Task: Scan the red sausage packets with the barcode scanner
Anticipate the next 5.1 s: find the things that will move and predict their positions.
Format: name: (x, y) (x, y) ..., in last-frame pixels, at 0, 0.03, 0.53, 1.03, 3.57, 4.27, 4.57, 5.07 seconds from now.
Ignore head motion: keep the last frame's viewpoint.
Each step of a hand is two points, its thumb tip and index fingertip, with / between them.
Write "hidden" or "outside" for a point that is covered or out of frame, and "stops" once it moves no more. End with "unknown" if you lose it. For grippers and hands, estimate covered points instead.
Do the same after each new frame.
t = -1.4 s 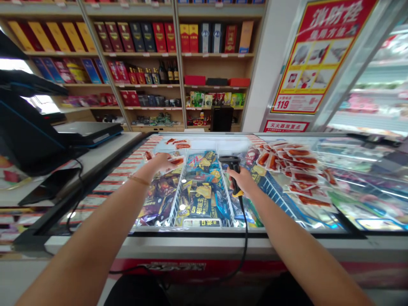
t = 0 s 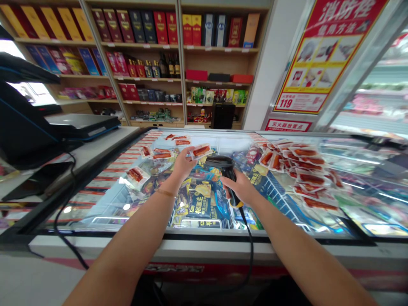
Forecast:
black barcode scanner: (226, 168) (225, 168) (224, 168) (229, 164) (230, 166) (225, 167) (223, 167) (217, 169)
red sausage packet: (135, 176) (135, 176) (135, 176) (135, 176) (198, 166) (200, 161) (199, 157) (198, 155)
left hand: (197, 161)/(194, 149) (197, 161)/(195, 149) (197, 161)/(195, 149) (203, 163)/(200, 151) (193, 157)/(190, 155) (201, 166)/(198, 157) (197, 167)/(196, 153) (194, 165)/(194, 150)
right hand: (219, 178)/(222, 177) (219, 179)/(222, 177) (218, 180)/(221, 179) (223, 173)/(227, 173) (223, 168)/(226, 170) (217, 173)/(220, 173) (216, 173)/(220, 174) (211, 180)/(215, 179)

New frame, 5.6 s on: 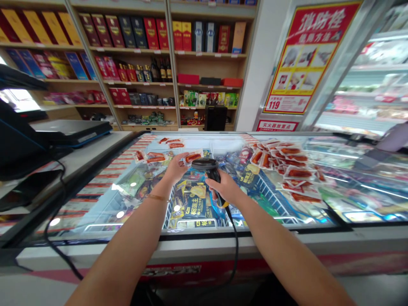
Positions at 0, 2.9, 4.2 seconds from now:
black barcode scanner: (210, 169) (220, 165) (207, 170)
red sausage packet: (156, 159) (177, 160) (185, 157)
left hand: (188, 168)/(188, 154) (181, 163)/(175, 157) (183, 166)/(186, 154)
right hand: (205, 180)/(207, 178) (213, 172)/(217, 171) (203, 182)/(207, 180)

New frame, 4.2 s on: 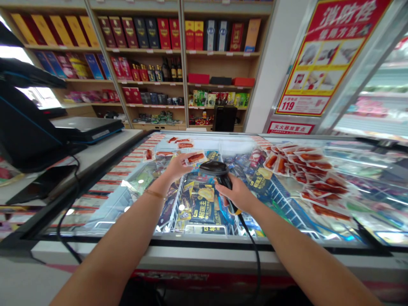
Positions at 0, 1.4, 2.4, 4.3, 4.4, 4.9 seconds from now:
black barcode scanner: (219, 173) (221, 170) (391, 153) (248, 169) (248, 170) (240, 173)
red sausage packet: (195, 158) (196, 155) (310, 146) hidden hidden hidden
red sausage packet: (149, 155) (149, 155) (149, 155) hidden (212, 173) (214, 173)
left hand: (193, 168)/(196, 154) (192, 165)/(197, 152) (305, 154)/(311, 140) unknown
right hand: (215, 186)/(218, 184) (217, 183)/(220, 181) (367, 158)/(371, 160) (240, 174)/(243, 174) (240, 174)/(242, 174) (233, 181)/(236, 179)

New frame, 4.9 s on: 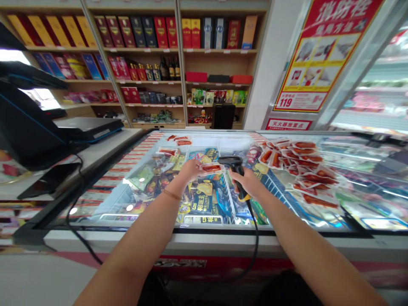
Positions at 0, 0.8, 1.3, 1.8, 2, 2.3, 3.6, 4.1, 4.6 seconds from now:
black barcode scanner: (235, 167) (226, 170) (227, 169) (261, 158) (326, 155) (380, 160) (240, 160) (233, 164) (221, 168)
red sausage packet: (211, 168) (204, 154) (204, 154) (225, 157) (272, 155) (317, 158) hidden hidden hidden
red sausage packet: (167, 152) (167, 152) (167, 152) (167, 152) (167, 152) (167, 152) (181, 152) (192, 159) (194, 157)
left hand: (206, 174)/(202, 171) (195, 155)/(196, 157) (195, 156)/(197, 157) (214, 157)/(215, 159) (251, 154)/(252, 156) (295, 156)/(295, 159) (183, 158)/(185, 154) (188, 162)/(187, 163) unknown
right hand: (229, 174)/(232, 173) (223, 182)/(226, 180) (223, 182)/(227, 181) (252, 167)/(256, 167) (305, 163)/(312, 166) (356, 164)/(366, 170) (232, 166)/(235, 167) (226, 170)/(229, 171) (217, 179)/(221, 178)

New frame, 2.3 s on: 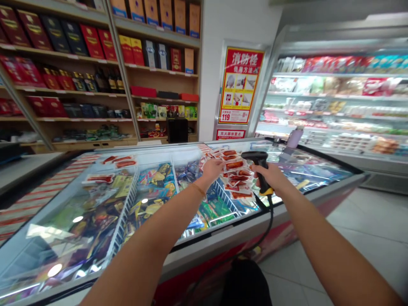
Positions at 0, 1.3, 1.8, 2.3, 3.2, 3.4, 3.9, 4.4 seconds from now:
black barcode scanner: (259, 162) (181, 176) (175, 181) (160, 188) (155, 191) (158, 188) (216, 163) (256, 160)
red sausage packet: (99, 178) (119, 178) (132, 183) (134, 181) (137, 178) (140, 179) (186, 167) (230, 153)
left hand: (224, 164)/(225, 166) (124, 183)/(127, 179) (129, 188)/(129, 189) unknown
right hand: (250, 167)/(255, 170) (174, 183)/(178, 183) (167, 189)/(172, 189) (154, 202)/(161, 199) (151, 207)/(157, 202) (153, 203)/(159, 198) (209, 171)/(215, 171) (248, 166)/(251, 168)

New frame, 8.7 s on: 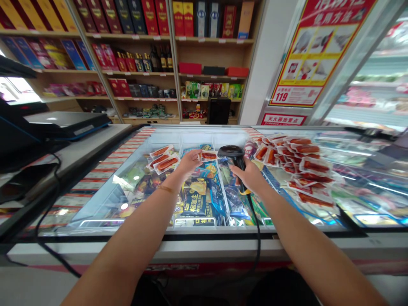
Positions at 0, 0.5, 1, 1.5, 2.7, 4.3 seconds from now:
black barcode scanner: (235, 157) (226, 160) (225, 161) (225, 161) (340, 139) (244, 159)
red sausage packet: (208, 156) (207, 148) (206, 146) (206, 146) (261, 137) hidden
left hand: (204, 163)/(203, 151) (203, 157)/(200, 143) (203, 156)/(200, 142) (203, 156)/(200, 142) (259, 146)/(253, 132) (176, 164)/(168, 161)
right hand: (230, 167)/(234, 166) (221, 174)/(225, 172) (220, 175)/(223, 174) (220, 174)/(222, 172) (321, 148)/(327, 151) (235, 165)/(239, 165)

